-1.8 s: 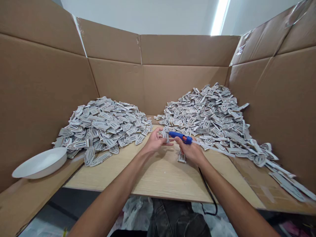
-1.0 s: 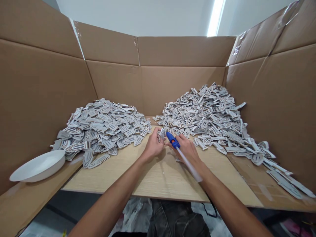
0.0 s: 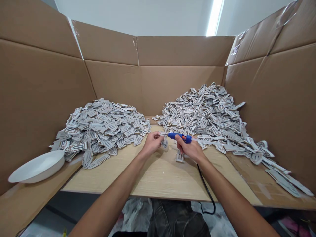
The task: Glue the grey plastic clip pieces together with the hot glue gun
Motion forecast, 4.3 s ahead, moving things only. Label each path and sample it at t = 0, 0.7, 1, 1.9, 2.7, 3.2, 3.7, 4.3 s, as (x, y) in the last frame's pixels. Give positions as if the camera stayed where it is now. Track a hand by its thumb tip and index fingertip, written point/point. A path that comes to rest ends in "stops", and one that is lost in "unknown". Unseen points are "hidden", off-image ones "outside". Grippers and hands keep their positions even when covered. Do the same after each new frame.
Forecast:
blue hot glue gun: (181, 138) (180, 138) (180, 138) (177, 143) (186, 136) (187, 136) (182, 139) (184, 136)
left hand: (167, 136)/(164, 139) (166, 137)/(164, 139) (166, 138)/(164, 138) (167, 138)/(165, 141) (141, 125)/(140, 128) (158, 135)/(158, 133) (168, 142)/(170, 141) (169, 138)/(169, 141)
right hand: (174, 135)/(179, 148) (173, 136)/(181, 149) (173, 136)/(180, 149) (169, 143)/(175, 147) (180, 132)/(184, 144) (182, 133)/(183, 141) (179, 145)/(181, 142) (182, 142)/(181, 139)

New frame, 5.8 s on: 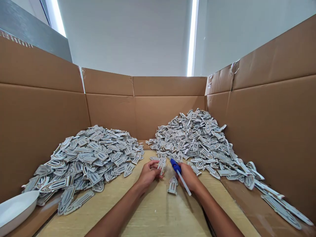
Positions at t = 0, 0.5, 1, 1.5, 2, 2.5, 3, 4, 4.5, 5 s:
blue hot glue gun: (176, 167) (179, 160) (176, 163) (180, 159) (179, 159) (174, 162) (172, 163) (172, 166) stops
grey plastic clip piece: (162, 164) (162, 163) (160, 165) (162, 167) (163, 169) (163, 170) (163, 172) (158, 165) stops
left hand: (165, 170)/(160, 162) (166, 170)/(160, 166) (168, 171)/(160, 166) (170, 174)/(164, 167) (172, 177)/(166, 165) (172, 176)/(165, 163) (171, 173)/(166, 165) (161, 170)/(162, 161) (161, 170)/(162, 159) (164, 165)/(162, 160)
right hand: (177, 175)/(174, 172) (171, 167)/(173, 167) (166, 171)/(169, 170) (170, 164)/(172, 165) (170, 164)/(173, 162) (167, 168)/(171, 168) (167, 169)/(172, 168) (166, 163)/(170, 176) (167, 162)/(169, 173) (165, 163)/(169, 176)

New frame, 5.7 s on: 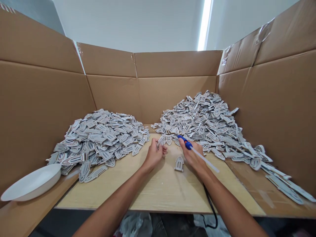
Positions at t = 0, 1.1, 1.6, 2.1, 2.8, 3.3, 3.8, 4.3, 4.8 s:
blue hot glue gun: (186, 143) (180, 146) (180, 146) (178, 147) (182, 145) (183, 144) (185, 144) (191, 145) (187, 149)
grey plastic clip piece: (160, 142) (165, 148) (165, 148) (164, 148) (163, 147) hidden hidden hidden hidden
grey plastic clip piece: (180, 164) (180, 164) (180, 164) (180, 164) (180, 164) (180, 164) (180, 164) (179, 165) (169, 158)
left hand: (166, 143)/(161, 144) (168, 143)/(163, 148) (168, 143)/(163, 147) (168, 143)/(162, 147) (163, 144)/(161, 147) (133, 127)/(128, 127) (154, 142)/(153, 143) (180, 170)/(184, 166) (172, 163)/(172, 156)
right hand: (180, 139)/(184, 151) (174, 142)/(178, 158) (174, 143)/(181, 159) (173, 145)/(180, 156) (176, 144)/(181, 151) (177, 141)/(184, 153) (180, 143)/(183, 151) (190, 153)/(187, 152) (187, 160)/(188, 159)

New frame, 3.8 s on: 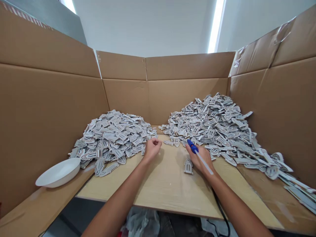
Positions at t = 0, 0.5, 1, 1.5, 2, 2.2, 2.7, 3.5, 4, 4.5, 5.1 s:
grey plastic clip piece: (188, 167) (188, 167) (177, 159) (176, 155) (172, 149) (173, 149) (172, 148) (177, 152) stops
left hand: (162, 143)/(161, 144) (188, 172)/(192, 169) (179, 164)/(179, 158) (182, 152)/(177, 153) (177, 146)/(172, 148) (178, 146)/(173, 147) (175, 145)/(172, 147) (179, 154)/(179, 149) (181, 153)/(178, 150) (181, 155)/(179, 152) (179, 151)/(176, 150)
right hand: (188, 146)/(190, 153) (198, 156)/(195, 155) (195, 163)/(196, 162) (188, 152)/(192, 155) (187, 150)/(192, 155) (188, 151)/(193, 155) (187, 151)/(192, 154) (184, 152)/(188, 154) (184, 152)/(187, 153) (184, 152)/(188, 153) (182, 150)/(188, 154)

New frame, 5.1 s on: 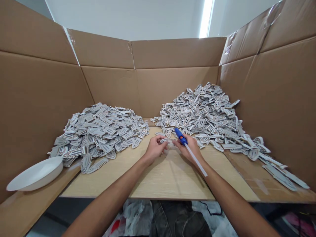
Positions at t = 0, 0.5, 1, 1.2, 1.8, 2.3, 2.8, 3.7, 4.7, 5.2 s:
grey plastic clip piece: (167, 142) (163, 139) (163, 140) (163, 140) (164, 140) (165, 141) (164, 139) (161, 138) (164, 142) (165, 142)
right hand: (173, 141)/(179, 144) (176, 133)/(177, 142) (175, 133)/(177, 144) (173, 135)/(176, 147) (172, 135)/(176, 148) (174, 136)/(176, 144) (172, 140)/(176, 148) (175, 135)/(181, 147) stops

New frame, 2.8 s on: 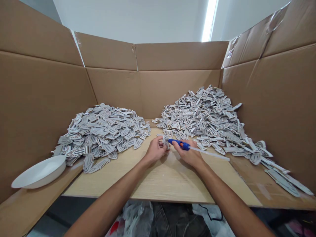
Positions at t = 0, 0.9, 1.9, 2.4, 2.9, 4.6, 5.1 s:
blue hot glue gun: (181, 144) (184, 141) (181, 142) (182, 141) (183, 141) (184, 140) (187, 138)
left hand: (174, 146)/(170, 142) (167, 141)/(163, 142) (171, 140)/(165, 143) (171, 139)/(166, 143) (172, 140)/(166, 144) (146, 130)/(142, 128) (165, 145)/(170, 139)
right hand: (173, 142)/(178, 150) (177, 137)/(182, 149) (175, 138)/(180, 150) (176, 137)/(181, 150) (176, 138)/(181, 149) (177, 138)/(182, 147) (185, 144)/(184, 142)

